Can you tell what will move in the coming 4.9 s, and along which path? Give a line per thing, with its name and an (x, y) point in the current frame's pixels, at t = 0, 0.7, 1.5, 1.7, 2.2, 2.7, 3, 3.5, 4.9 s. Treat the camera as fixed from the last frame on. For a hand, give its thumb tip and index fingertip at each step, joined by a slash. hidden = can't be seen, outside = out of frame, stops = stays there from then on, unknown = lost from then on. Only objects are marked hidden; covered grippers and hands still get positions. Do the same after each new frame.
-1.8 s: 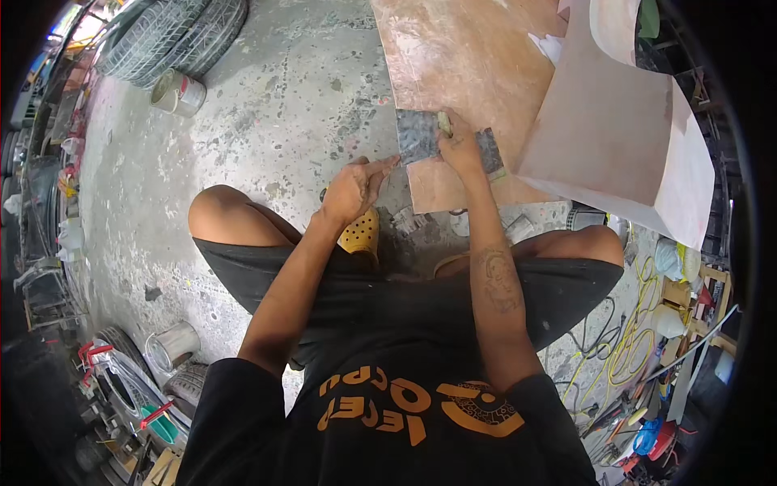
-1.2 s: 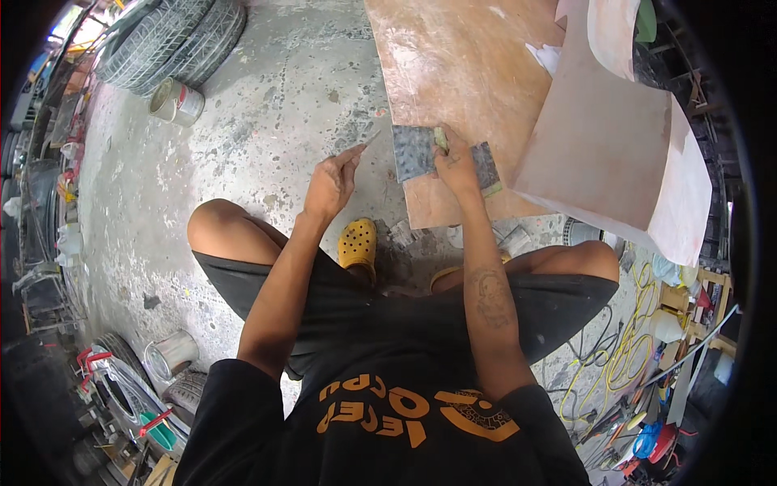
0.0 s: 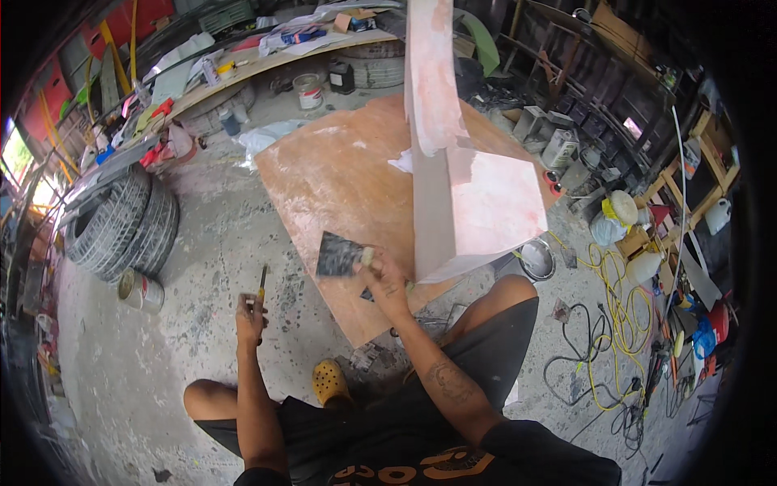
metal putty scraper with pale grip: (344, 256) (355, 283) (346, 285) (344, 291) (352, 299) (364, 310) (446, 361) (376, 342) (386, 319)
yellow utility knife: (261, 295) (321, 316) (316, 319) (304, 314) (317, 307) (317, 303) (314, 321) (335, 325) (330, 347)
left hand: (259, 295)/(255, 301) (321, 321)/(324, 309) (316, 326)/(316, 315) (305, 322)/(305, 310) (314, 315)/(318, 304) (315, 311)/(316, 298) (303, 309)/(308, 310) (333, 336)/(338, 317) (326, 330)/(326, 329)
right hand: (361, 275)/(359, 255) (366, 285)/(367, 267) (355, 294)/(364, 271) (359, 291)/(364, 267) (367, 292)/(360, 269) (385, 303)/(375, 276) (472, 361)/(474, 323) (382, 338)/(387, 316) (394, 335)/(400, 325)

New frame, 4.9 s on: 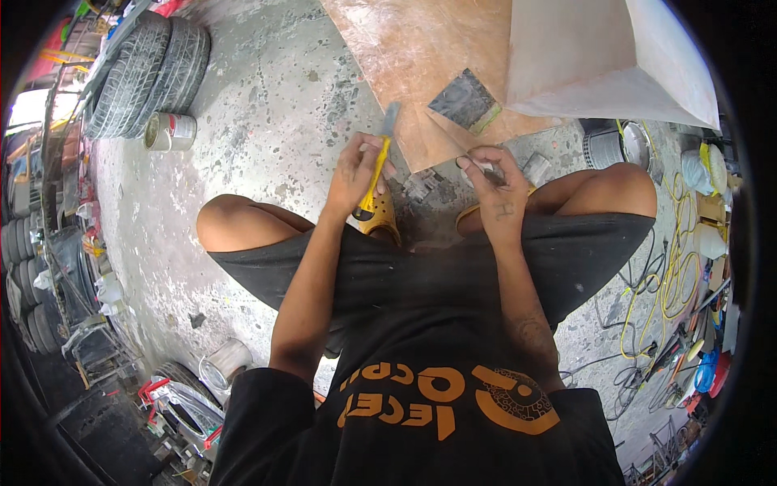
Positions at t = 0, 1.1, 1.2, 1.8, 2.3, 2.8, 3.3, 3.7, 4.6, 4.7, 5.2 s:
metal putty scraper with pale grip: (454, 142) (441, 145) (441, 142) (534, 259) (536, 285) stops
metal putty scraper with pale grip: (465, 101) (465, 101) (465, 101) (465, 101) (465, 101) (465, 101) (452, 97) (425, 113) (413, 110) stops
yellow utility knife: (378, 168) (401, 189) (402, 189) (378, 202) (374, 132) (364, 148) (380, 140) (350, 130) (378, 153) (382, 160) (380, 150)
left hand: (374, 145)/(375, 144) (399, 195)/(405, 176) (400, 194)/(404, 175) (388, 178)/(386, 161) (379, 132)/(376, 128) (377, 140)/(373, 134) (377, 126)/(385, 134) (352, 133)/(354, 129) (381, 162)/(384, 146) (384, 169)/(388, 153) (379, 158)/(381, 145)
right hand: (463, 165)/(472, 154) (454, 166)/(453, 146) (453, 166)/(452, 146) (558, 280)/(565, 258) (493, 169)/(492, 153) (474, 150)/(486, 124) (469, 132)/(487, 93) (452, 120)/(457, 97) (428, 105)/(431, 85) (431, 104)/(433, 84) (427, 106)/(424, 87)

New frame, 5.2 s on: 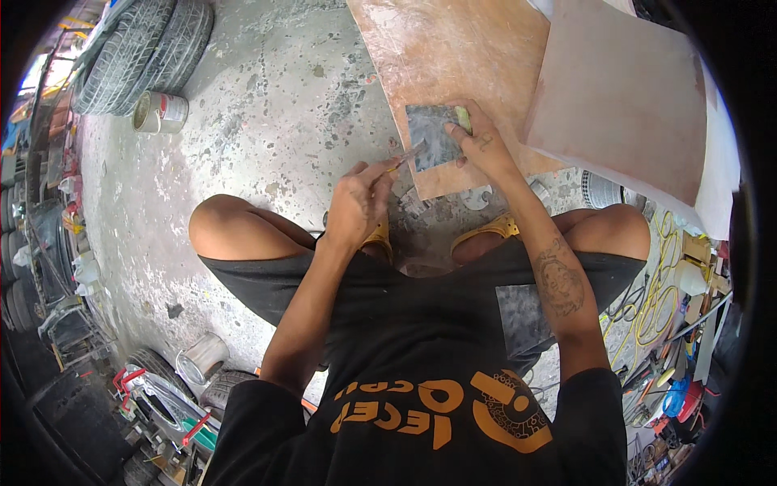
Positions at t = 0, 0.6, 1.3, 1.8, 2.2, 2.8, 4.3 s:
metal putty scraper with pale grip: (437, 134) (425, 154) (424, 126) (424, 128) (425, 124) (425, 131) (416, 139)
yellow utility knife: (393, 168) (386, 161) (400, 172) (399, 166) (388, 148) (378, 160) (388, 133)
left hand: (391, 177)/(394, 163) (386, 168)/(387, 159) (400, 177)/(403, 161) (397, 171)/(403, 159) (389, 161)/(397, 150) (380, 164)/(383, 153) (389, 140)/(397, 135)
right hand: (447, 127)/(447, 106) (436, 140)/(439, 119) (440, 134)/(442, 115) (439, 133)/(441, 114) (441, 131)/(441, 111) (438, 135)/(438, 114) (430, 139)/(429, 125)

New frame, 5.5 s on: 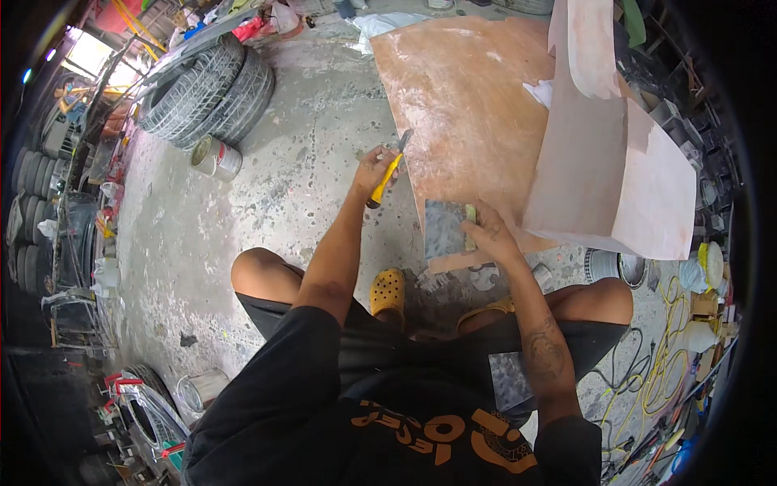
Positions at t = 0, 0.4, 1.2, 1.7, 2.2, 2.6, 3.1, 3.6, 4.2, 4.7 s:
metal putty scraper with pale grip: (449, 228) (447, 203) (448, 210) (447, 212) (445, 224) (443, 225) (442, 223) (447, 233) (442, 221) (441, 226)
yellow utility knife: (386, 176) (348, 205) (412, 244) (414, 226) (412, 243) (410, 217) (406, 219) (407, 216) (353, 220) (404, 216)
left hand: (397, 151)/(397, 157) (365, 183)/(356, 191) (410, 251)/(419, 231) (409, 235)/(421, 222) (405, 253)/(415, 240) (406, 226)/(414, 218) (401, 227)/(407, 216) (407, 220)/(410, 212) (359, 217)/(355, 216) (404, 224)/(406, 213)
right hand: (461, 226)/(461, 216) (460, 208)/(458, 196) (459, 222)/(471, 189) (459, 223)/(469, 189) (459, 231)/(463, 198) (457, 233)/(458, 199) (456, 231)/(458, 196) (462, 239)/(465, 202) (458, 226)/(461, 201) (458, 224)/(460, 210)

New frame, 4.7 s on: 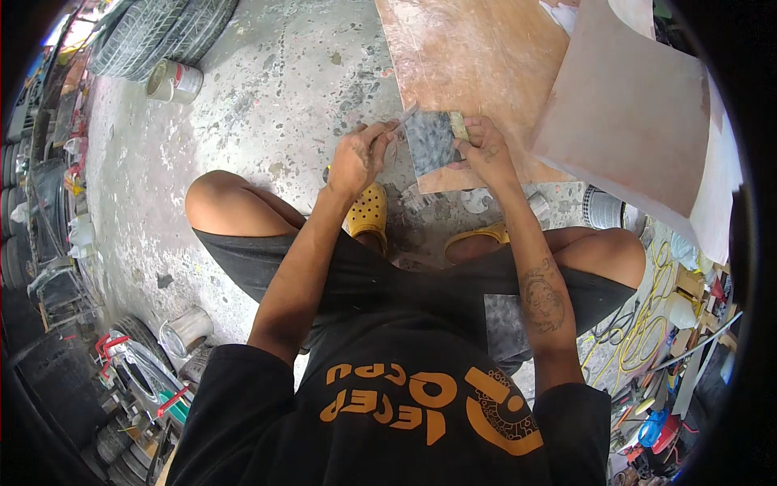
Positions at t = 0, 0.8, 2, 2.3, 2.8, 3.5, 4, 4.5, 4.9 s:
metal putty scraper with pale grip: (507, 326) (507, 326) (507, 326) (507, 326) (507, 326) (507, 326) (507, 326) (505, 335) (548, 362)
metal putty scraper with pale grip: (435, 140) (448, 116) (611, 359) (537, 292) (534, 293) stops
yellow utility knife: (391, 126) (376, 145) (447, 95) stops
left hand: (390, 135)/(393, 122) (385, 142)/(386, 134) (242, 148)/(247, 134) (243, 184)/(260, 171) (626, 388)/(608, 393) (577, 468)/(554, 479) (692, 257)/(679, 245) (607, 177)/(613, 175) (624, 194)/(634, 190)
right hand: (456, 140)/(458, 124) (464, 134)/(470, 122) (592, 351)/(600, 341) (523, 301)/(523, 295) (588, 331)/(582, 315) (591, 369)/(584, 361) (578, 342)/(569, 332) (518, 356)/(531, 355) (549, 384)/(548, 383)

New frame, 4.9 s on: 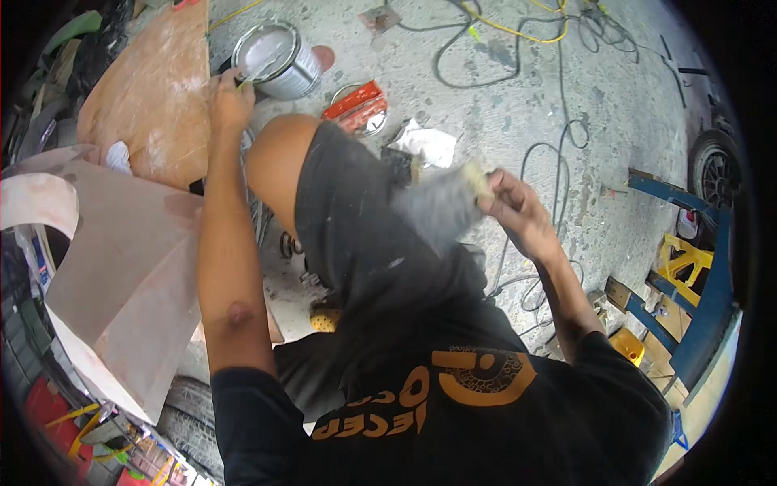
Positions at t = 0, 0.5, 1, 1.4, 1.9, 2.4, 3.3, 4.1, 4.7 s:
metal putty scraper with pale grip: (444, 207) (460, 195) (475, 184) (470, 165) (385, 76) (339, 38) (280, 43) (282, 39) (286, 45)
green stir stick coated in white filler: (254, 73) (254, 83) (256, 78) (255, 79) (266, 66) (258, 73) (224, 80) (234, 73) (227, 66)
left hand: (243, 87)/(235, 72) (240, 95)/(237, 87) (241, 92)/(239, 89) (245, 94)/(243, 85) (247, 90)/(248, 86) (239, 97)/(242, 91) (212, 133)/(214, 122) (220, 134)/(220, 123) (216, 129)/(214, 118)
right hand: (480, 201)/(481, 198) (435, 240)/(442, 236) (498, 183)/(479, 152) (477, 163)/(482, 160) (406, 75)/(399, 70) (355, 36)/(351, 36) (293, 32)/(291, 32) (299, 27)/(296, 27) (303, 34)/(304, 34)

